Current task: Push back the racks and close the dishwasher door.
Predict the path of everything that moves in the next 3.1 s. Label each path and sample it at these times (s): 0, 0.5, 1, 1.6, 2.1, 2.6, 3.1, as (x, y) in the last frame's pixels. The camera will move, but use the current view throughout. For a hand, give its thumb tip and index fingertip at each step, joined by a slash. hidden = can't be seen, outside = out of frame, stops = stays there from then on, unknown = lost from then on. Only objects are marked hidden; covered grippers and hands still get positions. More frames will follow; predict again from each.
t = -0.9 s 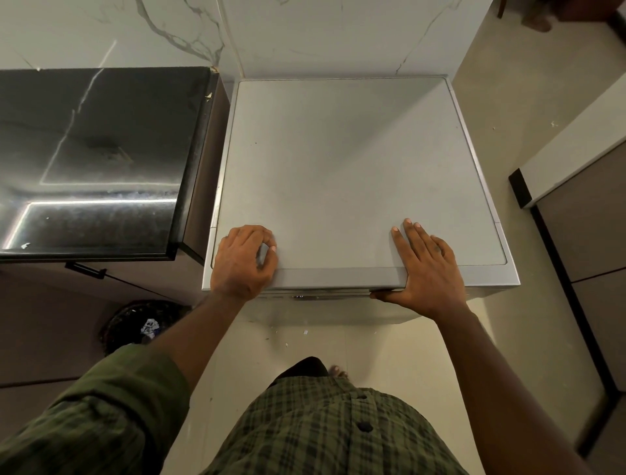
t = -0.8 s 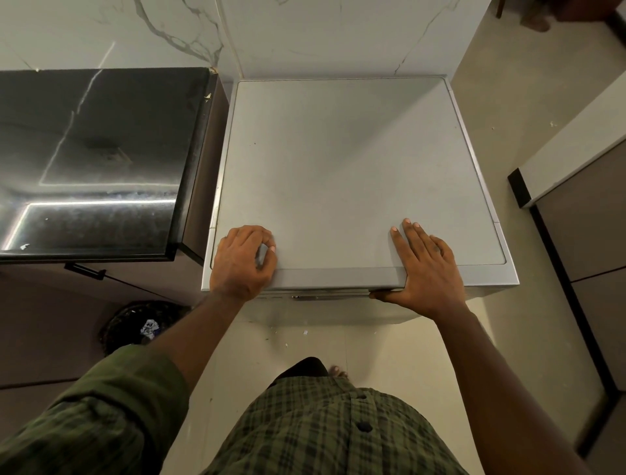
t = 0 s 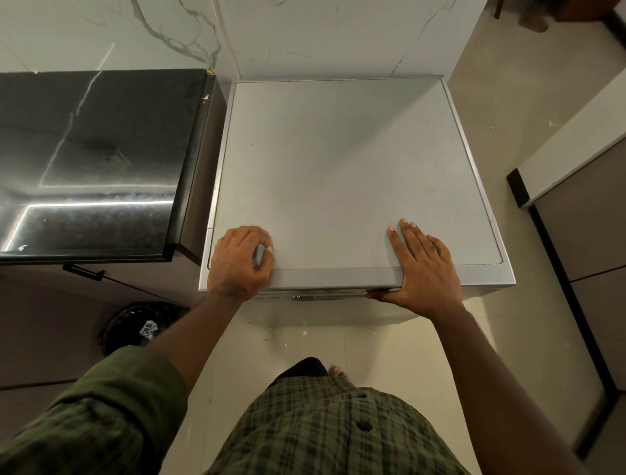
small white scrap: (22, 248) (22, 248) (22, 248) (22, 248) (22, 248) (9, 246) outside
left hand: (266, 250)/(265, 241) (267, 250)/(266, 242) (267, 263)/(272, 246) (99, 264)/(95, 240) (29, 275)/(50, 235) (14, 259)/(38, 238) outside
right hand: (367, 291)/(394, 228) (368, 291)/(396, 227) (366, 283)/(392, 231) (139, 283)/(163, 253) (76, 262)/(75, 219) (52, 245)/(80, 238) (22, 271)/(31, 241)

